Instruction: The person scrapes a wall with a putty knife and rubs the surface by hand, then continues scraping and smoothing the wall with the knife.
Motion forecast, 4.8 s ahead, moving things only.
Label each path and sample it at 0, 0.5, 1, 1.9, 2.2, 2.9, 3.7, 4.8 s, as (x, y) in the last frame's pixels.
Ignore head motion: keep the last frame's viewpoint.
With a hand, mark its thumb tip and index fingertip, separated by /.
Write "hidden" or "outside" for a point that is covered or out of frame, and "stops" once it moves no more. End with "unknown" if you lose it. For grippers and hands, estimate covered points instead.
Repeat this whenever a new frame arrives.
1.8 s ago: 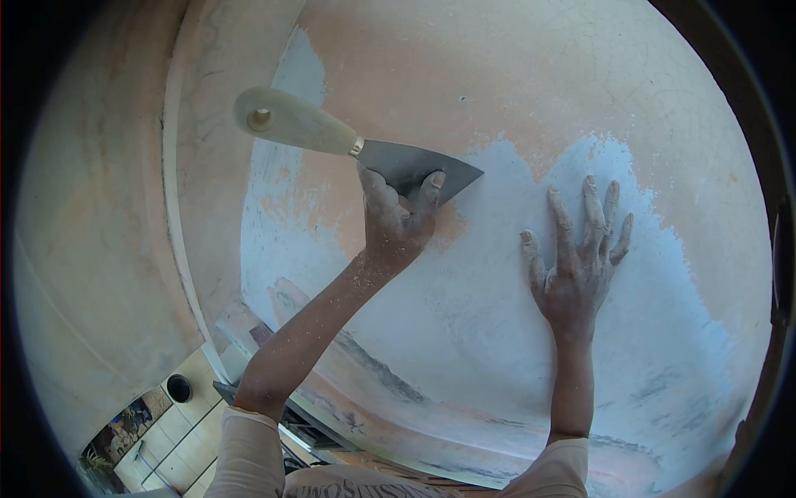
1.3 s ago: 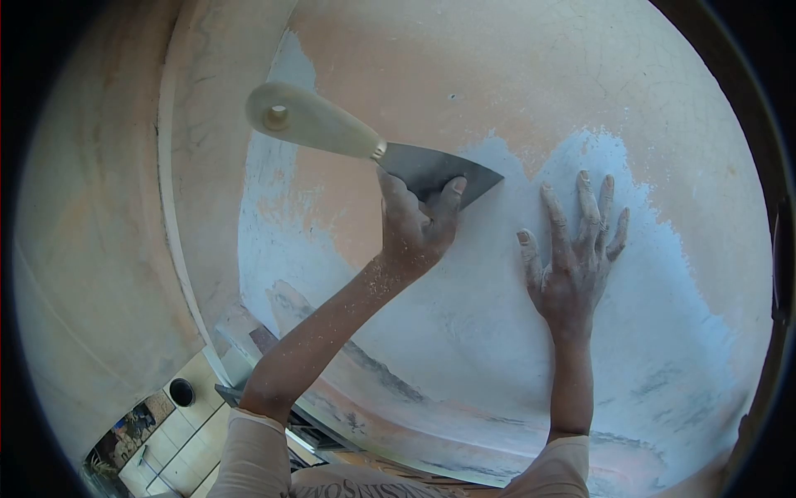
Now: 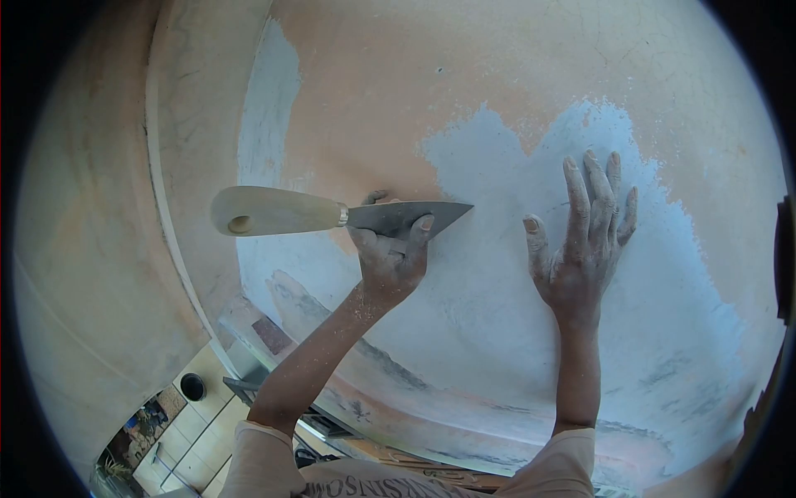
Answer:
putty knife with cream handle: (356, 217) (308, 180) (299, 152) (492, 250) (509, 242) (574, 190) (525, 233) (544, 194)
left hand: (415, 200)/(338, 171) (389, 191)/(333, 167) (395, 181)/(330, 151) (473, 282)/(478, 247) (441, 241)/(416, 189) (424, 261)/(396, 181) (420, 268)/(392, 182) (412, 269)/(381, 184)
right hand: (529, 214)/(564, 162) (530, 212)/(560, 160) (526, 210)/(556, 158) (472, 277)/(485, 245) (483, 270)/(500, 226) (497, 211)/(524, 183) (473, 237)/(506, 208) (478, 204)/(520, 170)

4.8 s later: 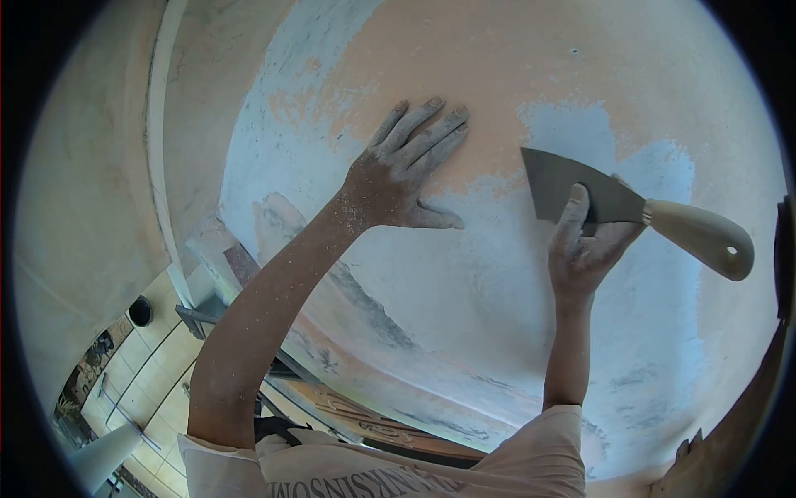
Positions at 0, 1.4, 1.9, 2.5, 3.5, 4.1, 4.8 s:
putty knife with cream handle: (634, 208) (598, 194) (564, 206) (642, 198) (584, 196) (656, 214) (640, 234)
right hand: (572, 190)/(618, 177) (556, 179)/(605, 163) (538, 193)/(591, 172) (551, 187)/(604, 170) (549, 189)/(609, 167) (571, 201)/(620, 187) (572, 218)/(612, 206)

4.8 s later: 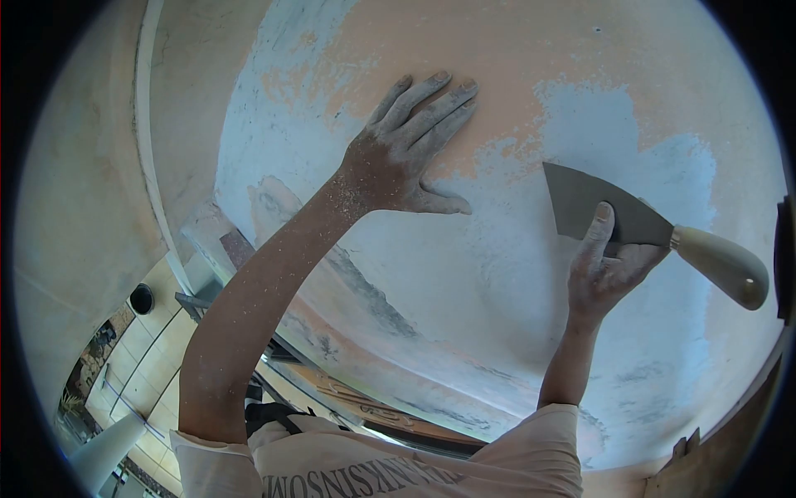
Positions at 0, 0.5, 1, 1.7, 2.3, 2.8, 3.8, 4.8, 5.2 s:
putty knife with cream handle: (662, 233) (622, 232) (572, 193) (597, 172) (615, 205) (528, 208) (595, 370) (535, 373) (534, 373)
left hand: (470, 212)/(474, 108) (471, 211)/(474, 107) (463, 208)/(442, 107) (457, 208)/(434, 106) (456, 215)/(435, 108) unknown
right hand: (590, 209)/(634, 199) (573, 211)/(612, 203) (572, 178)/(639, 163) (582, 169)/(641, 152) (550, 187)/(593, 172) (515, 198)/(548, 190) (583, 362)/(589, 345) (527, 378)/(540, 372) (525, 375)/(534, 371)

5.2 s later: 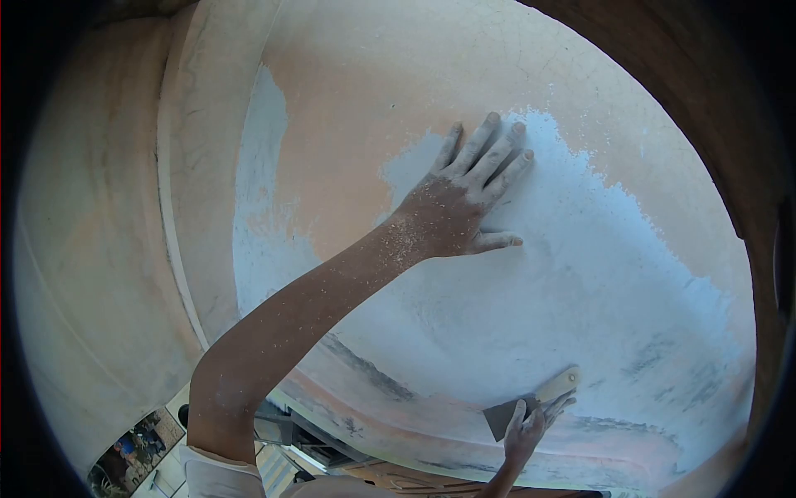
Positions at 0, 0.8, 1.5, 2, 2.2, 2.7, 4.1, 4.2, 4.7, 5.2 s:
putty knife with cream handle: (532, 400) (559, 408) (582, 217) (519, 237) (532, 201) (459, 217) (465, 217) (480, 199) (478, 207) (467, 208)
left hand: (518, 246)/(527, 159) (494, 186)/(452, 109) (416, 231)/(372, 173) (372, 263)/(335, 218) (371, 264)/(338, 219) unknown
right hand: (521, 404)/(533, 399) (545, 401)/(548, 396) (545, 219)/(555, 199) (490, 240)/(501, 220) (481, 213)/(492, 192) (443, 214)/(451, 190) (444, 214)/(452, 192) (443, 218)/(453, 195) (451, 207)/(464, 186) (442, 214)/(446, 193)

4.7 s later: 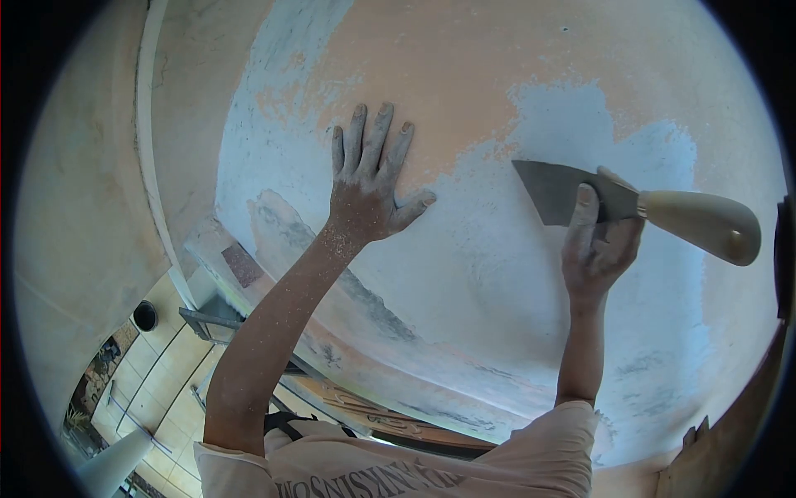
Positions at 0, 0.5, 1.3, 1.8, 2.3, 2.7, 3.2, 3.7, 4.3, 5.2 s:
putty knife with cream handle: (629, 203) (625, 201) (605, 200) (656, 177) (605, 191) (636, 180) (591, 185) (632, 154) (591, 165) (563, 208)
right hand: (598, 184)/(619, 169) (587, 187)/(610, 171) (585, 179)/(609, 164) (577, 171)/(601, 153) (580, 170)/(607, 156) (576, 164)/(601, 148) (569, 159)/(598, 144) (570, 153)/(597, 132) (554, 158)/(576, 137) (517, 201)/(541, 185)

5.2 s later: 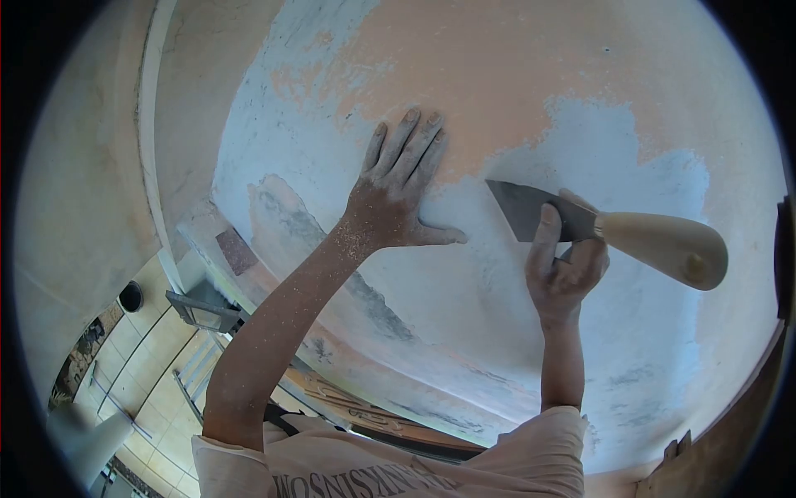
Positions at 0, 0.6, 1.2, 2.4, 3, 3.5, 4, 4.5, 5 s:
putty knife with cream handle: (588, 223) (592, 275) (435, 385) (426, 334) (468, 312) (459, 324) (461, 314) (464, 308) (478, 307)
left hand: (464, 241)/(443, 133) (461, 237)/(444, 133) (390, 293)/(351, 228) (453, 286)/(441, 246) (464, 262)/(513, 257) (456, 268)/(509, 253) (444, 274)/(491, 256) (467, 288)/(499, 250) (486, 270)/(518, 244)
right hand: (544, 211)/(570, 198) (551, 269)/(555, 251) (416, 378)/(420, 368) (414, 355)/(396, 335) (473, 332)/(443, 305) (478, 347)/(445, 319) (462, 339)/(445, 310) (469, 330)/(445, 305) (481, 326)/(455, 298)

